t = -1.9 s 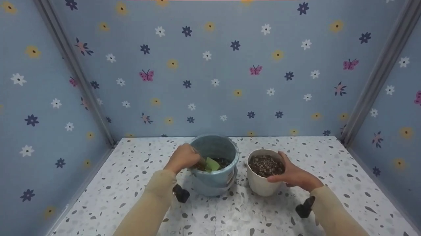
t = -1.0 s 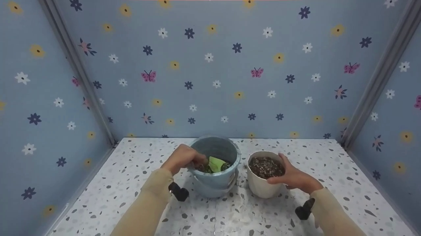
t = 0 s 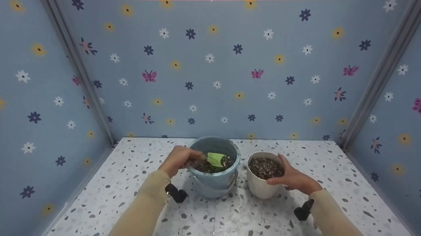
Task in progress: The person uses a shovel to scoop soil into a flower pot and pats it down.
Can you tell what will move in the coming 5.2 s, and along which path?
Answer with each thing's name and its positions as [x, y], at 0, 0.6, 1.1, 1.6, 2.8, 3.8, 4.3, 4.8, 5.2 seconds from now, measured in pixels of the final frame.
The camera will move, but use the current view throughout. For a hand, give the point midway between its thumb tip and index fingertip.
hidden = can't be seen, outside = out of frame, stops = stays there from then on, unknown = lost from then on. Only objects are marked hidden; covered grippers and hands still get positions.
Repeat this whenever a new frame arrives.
small green shovel with wooden handle: [211, 158] [211, 154] [214, 150] [231, 151] [253, 157] [255, 159] [252, 155] [235, 145] [220, 142]
left hand: [198, 151] [197, 148] [200, 145] [217, 145] [241, 155] [243, 153] [237, 150] [220, 141] [205, 136]

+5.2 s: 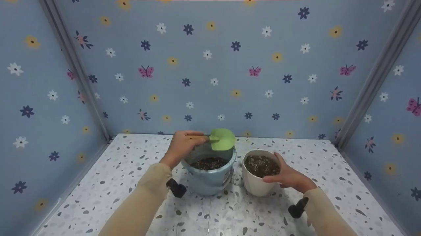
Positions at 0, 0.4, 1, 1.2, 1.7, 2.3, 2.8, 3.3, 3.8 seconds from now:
small green shovel with wooden handle: [216, 139] [202, 145] [209, 153] [211, 154] [209, 160] [209, 162] [215, 163] [213, 161] [213, 156]
left hand: [201, 133] [189, 137] [200, 146] [208, 150] [203, 155] [199, 157] [203, 157] [200, 153] [199, 151]

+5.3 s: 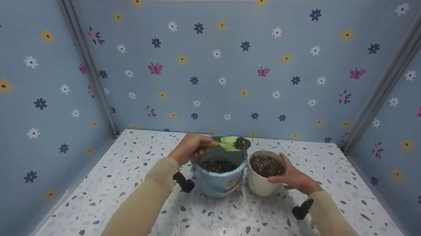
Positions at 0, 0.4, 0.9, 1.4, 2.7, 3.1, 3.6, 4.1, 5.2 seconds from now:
small green shovel with wooden handle: [225, 144] [238, 145] [247, 148] [250, 150] [251, 151] [252, 149] [235, 142] [219, 153] [207, 164]
left hand: [210, 139] [224, 141] [234, 144] [240, 146] [238, 147] [235, 145] [220, 137] [206, 144] [198, 157]

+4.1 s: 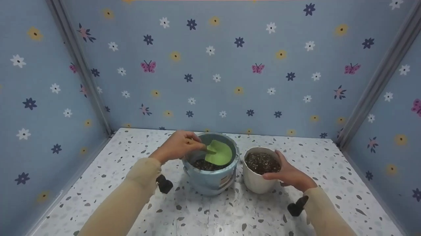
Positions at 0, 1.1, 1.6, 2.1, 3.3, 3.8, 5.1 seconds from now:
small green shovel with wooden handle: [213, 151] [202, 162] [199, 154] [197, 160] [209, 159] [209, 153] [239, 140]
left hand: [200, 142] [193, 155] [191, 147] [188, 147] [197, 149] [195, 145] [225, 134]

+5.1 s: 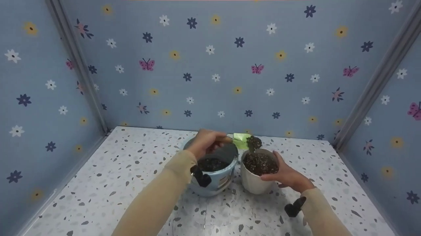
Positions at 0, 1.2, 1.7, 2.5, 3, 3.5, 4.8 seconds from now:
small green shovel with wooden handle: [238, 140] [244, 145] [250, 151] [258, 157] [254, 151] [260, 153] [256, 157]
left hand: [224, 134] [233, 138] [239, 143] [249, 151] [245, 147] [251, 148] [246, 150]

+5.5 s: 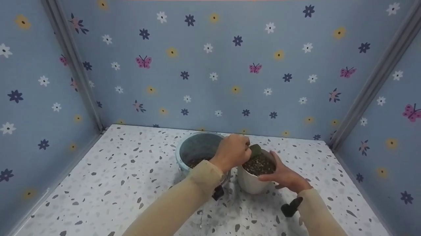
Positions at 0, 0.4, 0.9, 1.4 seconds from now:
small green shovel with wooden handle: [253, 150] [257, 150] [258, 150] [239, 136]
left hand: [242, 145] [247, 144] [249, 144] [229, 131]

